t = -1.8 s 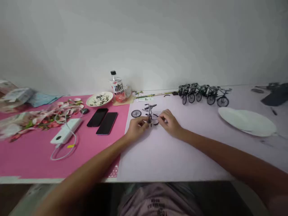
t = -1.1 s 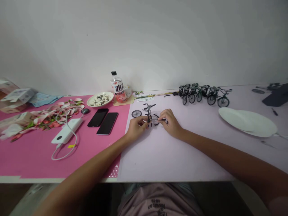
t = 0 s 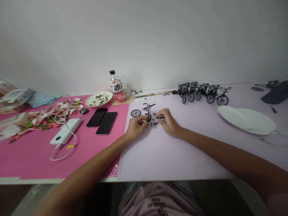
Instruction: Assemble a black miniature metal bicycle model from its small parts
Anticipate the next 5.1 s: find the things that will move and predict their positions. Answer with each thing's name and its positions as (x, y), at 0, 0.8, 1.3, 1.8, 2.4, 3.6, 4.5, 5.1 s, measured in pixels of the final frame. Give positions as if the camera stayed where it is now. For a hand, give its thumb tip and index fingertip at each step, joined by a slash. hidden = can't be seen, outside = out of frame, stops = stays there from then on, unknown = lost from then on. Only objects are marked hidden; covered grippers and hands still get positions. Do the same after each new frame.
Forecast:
black miniature bicycle frame: (149, 113) (145, 111) (137, 109) (135, 108) (134, 108) (144, 111) (147, 110) (148, 112)
small black screwdriver: (161, 118) (168, 108) (165, 108) (160, 108) stops
curved black miniature fender: (156, 122) (156, 122) (156, 122) (158, 117) (159, 110) hidden hidden hidden
left hand: (149, 122)/(150, 119) (149, 118)/(147, 115) (142, 111)/(138, 110) (140, 110)/(135, 108) (138, 108)/(134, 108) (149, 115)/(145, 114) (155, 117)/(151, 116) (155, 119)/(152, 118)
right hand: (159, 119)/(157, 117) (167, 109)/(166, 108) (162, 114)/(160, 114) (159, 117)/(157, 119) (159, 110)/(158, 112) (160, 116)/(162, 116) (160, 118)/(158, 119) (160, 119)/(159, 120)

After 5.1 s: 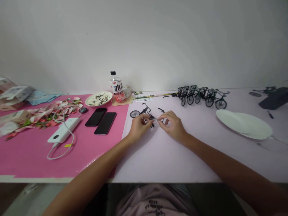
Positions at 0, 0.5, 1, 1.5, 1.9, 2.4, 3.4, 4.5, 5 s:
black miniature bicycle frame: (148, 113) (148, 114) (147, 113) (144, 111) (144, 111) (142, 110) (148, 115) (148, 114) (144, 110)
curved black miniature fender: hidden hidden hidden (162, 116) (165, 113) (158, 117) (152, 126) stops
left hand: (154, 120)/(151, 119) (154, 121)/(151, 120) (153, 120)/(151, 119) (149, 115)/(147, 115) (149, 114)/(146, 114) (146, 109)/(141, 113) (152, 112)/(148, 115) (151, 113)/(147, 113) (150, 113)/(145, 113)
right hand: (159, 121)/(158, 122) (158, 123)/(156, 123) (158, 121)/(154, 120) (166, 115)/(161, 115) (166, 113)/(163, 114) (162, 118)/(161, 121) (155, 122)/(156, 125) (154, 124)/(156, 124) (157, 127)/(159, 130)

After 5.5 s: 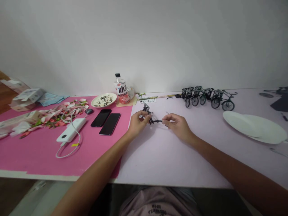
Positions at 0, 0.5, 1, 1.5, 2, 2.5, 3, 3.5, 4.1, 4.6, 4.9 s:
black miniature bicycle frame: (148, 113) (151, 116) (153, 117) (153, 116) (154, 117) (154, 117) (155, 118) (154, 117) stops
curved black miniature fender: (158, 121) (159, 124) (161, 125) (162, 124) (161, 121) (163, 123) (165, 123) (162, 124) (159, 122) stops
left hand: (152, 115)/(148, 117) (156, 119)/(152, 120) (159, 121)/(154, 121) (158, 120)/(153, 120) (158, 120)/(154, 120) (159, 121)/(154, 120) (159, 121)/(155, 121) (160, 120)/(155, 121) (157, 118)/(155, 119) (158, 119)/(155, 121) (156, 115)/(156, 121)
right hand: (162, 121)/(163, 121) (160, 124)/(159, 124) (160, 125)/(158, 126) (160, 124)/(158, 124) (161, 123)/(160, 122) (161, 124)/(158, 122) (163, 123)/(162, 125) (160, 125)/(161, 125) (158, 127)/(159, 123) (158, 127)/(158, 123) (157, 130)/(161, 117)

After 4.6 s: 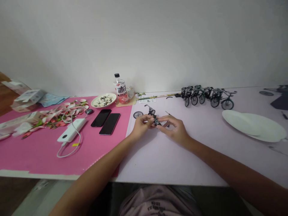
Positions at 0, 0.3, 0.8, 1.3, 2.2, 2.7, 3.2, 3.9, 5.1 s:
small black screwdriver: (168, 113) (168, 113) (168, 113) (170, 111) (173, 109) (167, 116) (164, 119) (165, 121) (164, 122)
curved black miniature fender: (158, 122) (157, 122) (152, 128) (156, 125) (153, 122) (155, 123) hidden hidden hidden
right hand: (158, 127)/(158, 122) (156, 129)/(160, 116) (155, 132)/(156, 117) (164, 123)/(156, 118) (174, 110)/(174, 109) (166, 117)/(163, 115) (163, 119)/(160, 119) (162, 119)/(166, 125) (161, 122)/(164, 121)

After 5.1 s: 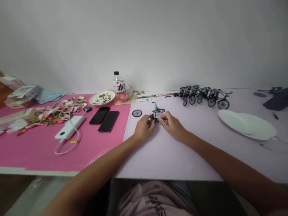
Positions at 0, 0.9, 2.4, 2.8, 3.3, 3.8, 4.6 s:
black miniature bicycle frame: (154, 115) (155, 115) (150, 111) (157, 114) stops
small black screwdriver: (163, 120) (164, 121) (169, 114) (169, 115) hidden hidden hidden
left hand: (154, 121)/(154, 117) (154, 121)/(155, 117) (154, 117)/(149, 115) (158, 120)/(154, 119) stops
right hand: (160, 120)/(162, 120) (160, 120)/(163, 123) (166, 116)/(165, 117) (164, 114)/(160, 112) (161, 117)/(159, 115) stops

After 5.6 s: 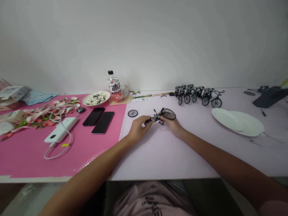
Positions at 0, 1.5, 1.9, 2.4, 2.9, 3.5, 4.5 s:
black miniature bicycle frame: (156, 118) (150, 111) (149, 112) (141, 107) (135, 104) stops
curved black miniature fender: hidden (149, 125) (151, 127) (143, 120) (138, 117) stops
left hand: (154, 122)/(153, 120) (150, 114)/(152, 118) (154, 119)/(154, 119) (145, 111)/(143, 111) (139, 108)/(137, 109) stops
right hand: (159, 117)/(160, 114) (156, 119)/(160, 113) (156, 119)/(160, 113) (161, 116)/(159, 116) (161, 119)/(158, 118) (168, 115)/(161, 114) (158, 124)/(153, 113)

